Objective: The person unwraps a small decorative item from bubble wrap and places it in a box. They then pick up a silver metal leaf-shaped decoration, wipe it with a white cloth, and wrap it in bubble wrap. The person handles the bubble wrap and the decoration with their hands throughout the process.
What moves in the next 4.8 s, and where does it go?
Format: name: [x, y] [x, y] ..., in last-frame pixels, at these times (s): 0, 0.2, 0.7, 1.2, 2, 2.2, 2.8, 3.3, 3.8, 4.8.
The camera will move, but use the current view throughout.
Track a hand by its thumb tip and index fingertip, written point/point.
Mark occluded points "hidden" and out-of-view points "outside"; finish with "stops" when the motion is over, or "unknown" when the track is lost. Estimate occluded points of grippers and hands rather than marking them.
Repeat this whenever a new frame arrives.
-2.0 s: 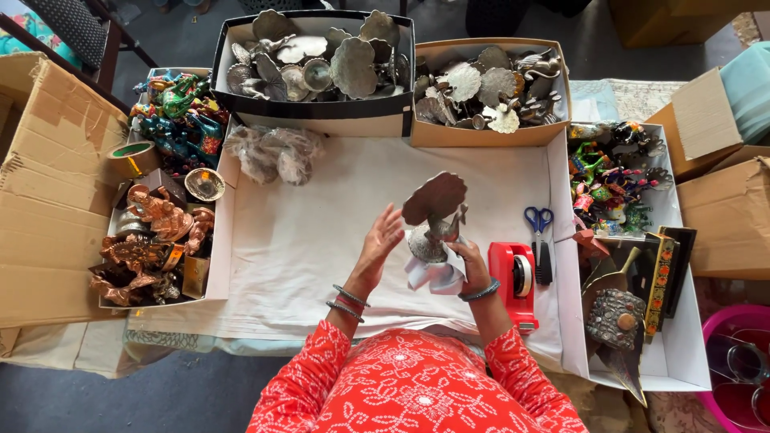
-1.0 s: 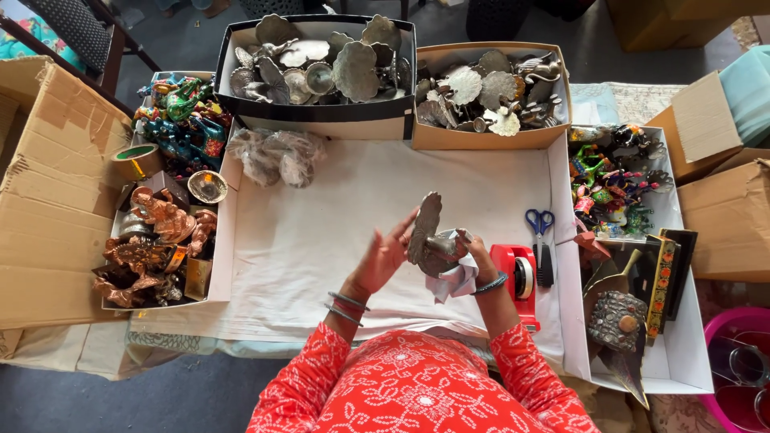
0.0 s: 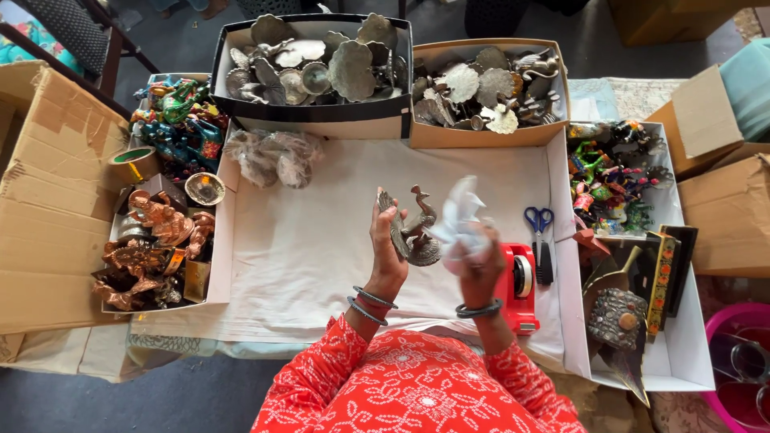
silver metal peacock figurine with leaf-shaped tail: [408, 231] [392, 223] [402, 229] [418, 241] [394, 232] [384, 232] [384, 231] [372, 230] [401, 230] [422, 241]
white cloth: [463, 225] [431, 216] [433, 222] [440, 222] [445, 214] [435, 230] [448, 232] [404, 249] [423, 247] [447, 246]
left hand: [387, 213]/[383, 191] [390, 217]/[383, 192] [388, 222]/[376, 190] [430, 262]/[412, 202] [368, 223]/[368, 195] [361, 224]/[360, 202] [349, 218]/[355, 198] [356, 228]/[345, 202] [396, 245]/[393, 198] [425, 259]/[420, 220]
right hand: [464, 236]/[471, 227] [420, 259]/[408, 238] [442, 239]/[452, 220] [425, 226]/[433, 224] [454, 239]/[461, 218] [423, 266]/[416, 238] [453, 246]/[461, 223] [402, 287]/[397, 254] [419, 260]/[422, 232] [439, 238]/[446, 237]

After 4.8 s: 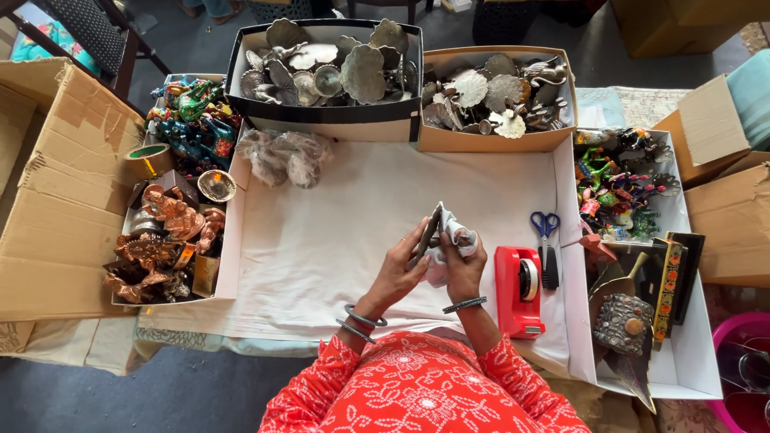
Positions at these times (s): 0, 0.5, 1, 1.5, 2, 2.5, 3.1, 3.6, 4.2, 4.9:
silver metal peacock figurine with leaf-shaped tail: [427, 238] [400, 230] [403, 223] [408, 244] [407, 262] [401, 245] [410, 248] [434, 240] [446, 239] [422, 258]
white cloth: [451, 243] [414, 249] [415, 251] [441, 219] [411, 220] [427, 246] [476, 239] stops
left hand: [430, 255]/[426, 216] [392, 235]/[396, 226] [398, 235]/[410, 233] [396, 235]/[409, 239] [395, 245]/[414, 253] [376, 233]/[402, 243] [383, 230]/[409, 242] [415, 257]/[430, 249] [429, 270]/[426, 249] [409, 262]/[412, 241]
right hand: [443, 236]/[451, 235] [409, 273]/[409, 249] [415, 252]/[419, 238] [438, 247]/[441, 229] [414, 268]/[398, 245] [443, 276]/[426, 260] [443, 240]/[444, 224] [464, 223]/[459, 230] [475, 225]/[473, 226] [445, 253]/[443, 243]

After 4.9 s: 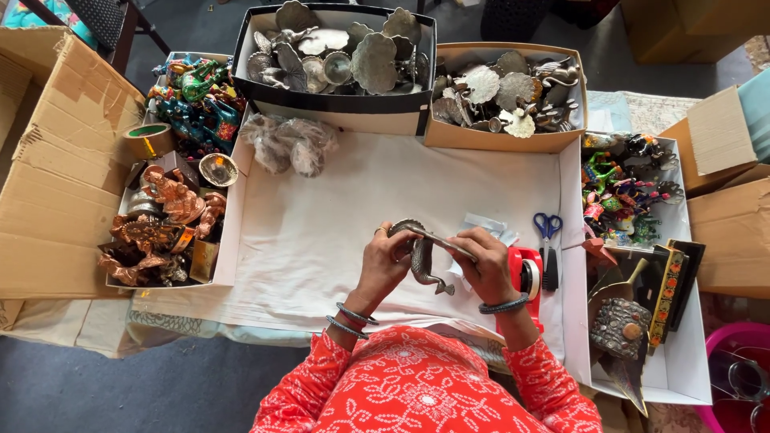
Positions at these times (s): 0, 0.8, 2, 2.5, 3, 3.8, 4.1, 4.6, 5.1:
silver metal peacock figurine with leaf-shaped tail: [427, 250] [436, 256] [429, 257] [432, 260] [430, 265] [405, 267] [404, 265] [412, 228] [414, 222]
left hand: [413, 254]/[417, 233] [412, 242]/[422, 226] [425, 261]/[424, 238] [425, 266]/[423, 242] [432, 276]/[426, 240] [416, 266]/[415, 245] [414, 262]/[413, 230] [419, 224]/[404, 207] [422, 225]/[410, 213]
right hand: [452, 247]/[450, 236] [465, 265]/[459, 244] [473, 253]/[458, 253] [474, 272]/[463, 238] [469, 277]/[457, 259] [446, 294]/[438, 283] [443, 292]/[437, 281] [438, 229]/[437, 221] [439, 219]/[436, 213]

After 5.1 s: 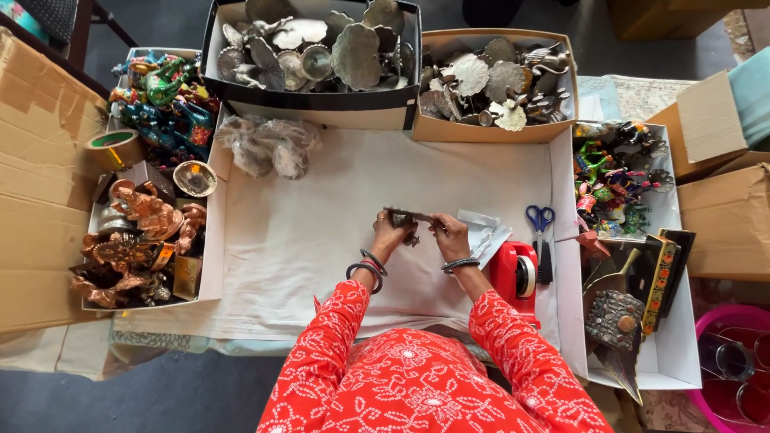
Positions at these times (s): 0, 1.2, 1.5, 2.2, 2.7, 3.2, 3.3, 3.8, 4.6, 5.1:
clear bubble wrap sheet: hidden hidden hidden outside outside [596, 418] [597, 414] [557, 400] [521, 321] [538, 328]
left hand: [417, 225]/[404, 212] [416, 240]/[410, 185] [414, 238]/[398, 186] [386, 271]/[389, 274] [384, 275]/[388, 277] [537, 411]/[554, 374] outside/[587, 389] [513, 372]/[527, 365] [479, 301]/[487, 298] [500, 321]/[510, 313]
right hand: [434, 221]/[431, 214] [441, 234]/[449, 215] [459, 278]/[464, 263] [564, 391]/[560, 407] [594, 422]/[598, 422] outside [583, 417]/[580, 417] outside/[601, 419] [556, 398]/[562, 406] [551, 389]/[555, 384]

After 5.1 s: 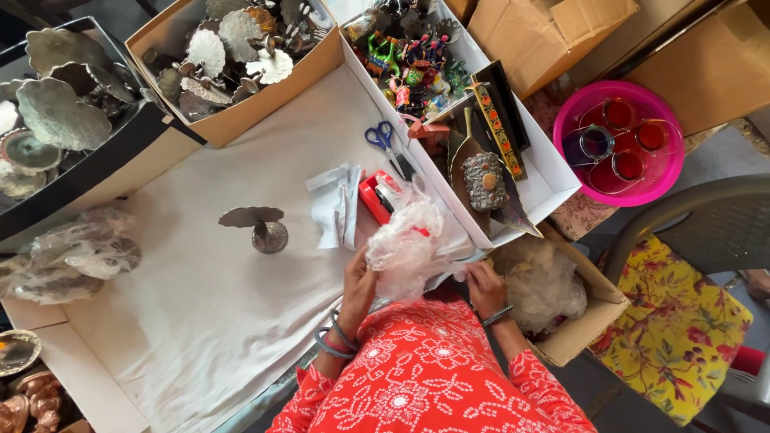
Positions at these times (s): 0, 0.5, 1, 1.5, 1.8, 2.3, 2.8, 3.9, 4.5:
clear bubble wrap sheet: [407, 243] [407, 238] [225, 247] [205, 277] [223, 287] [214, 303] [257, 261] [227, 292] [226, 237]
left hand: [381, 256]/[387, 242] [371, 268]/[374, 247] [231, 284]/[239, 269] [195, 314]/[198, 295] [191, 319]/[202, 294] [201, 309]/[221, 294] [265, 315]/[241, 296] [266, 301]/[272, 284] [262, 317]/[247, 303]
right hand: [467, 271]/[467, 265] [484, 265]/[486, 257] [485, 257]/[495, 246] [466, 258]/[475, 249] [477, 262]/[482, 245] [237, 312]/[214, 270] [314, 217]/[316, 226] [266, 261]/[262, 245] [264, 224]/[254, 223]

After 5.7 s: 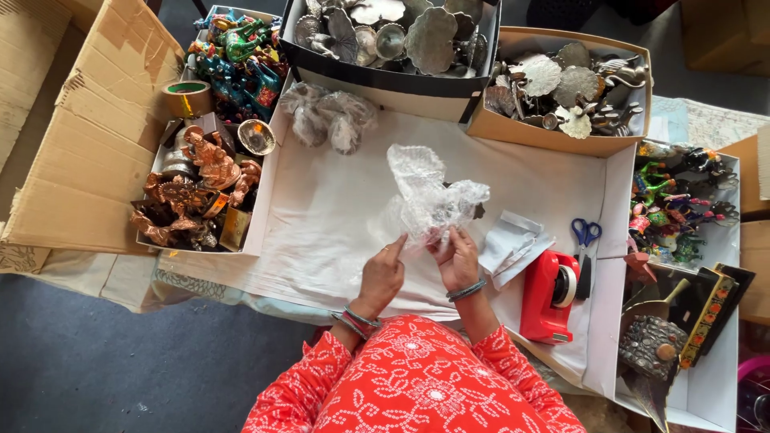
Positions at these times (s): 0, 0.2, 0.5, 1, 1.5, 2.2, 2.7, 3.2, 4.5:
clear bubble wrap sheet: [428, 200] [431, 205] [433, 217] [384, 241] [374, 229] [365, 238] [408, 239] [421, 242] [402, 243]
left hand: [399, 261]/[404, 233] [384, 258]/[392, 245] [387, 260]/[400, 253] [383, 247]/[404, 254] [385, 229]/[390, 229] [321, 231]/[327, 222] [392, 251]/[397, 247] [392, 250]/[395, 254] [408, 272]/[403, 270]
right hand: [454, 227]/[448, 221] [474, 224]/[467, 219] [479, 226]/[470, 221] [411, 268]/[411, 248] [413, 272]/[411, 261] [447, 249]/[442, 255] [457, 254]/[458, 263] [486, 268]/[498, 259] [397, 250]/[407, 219]

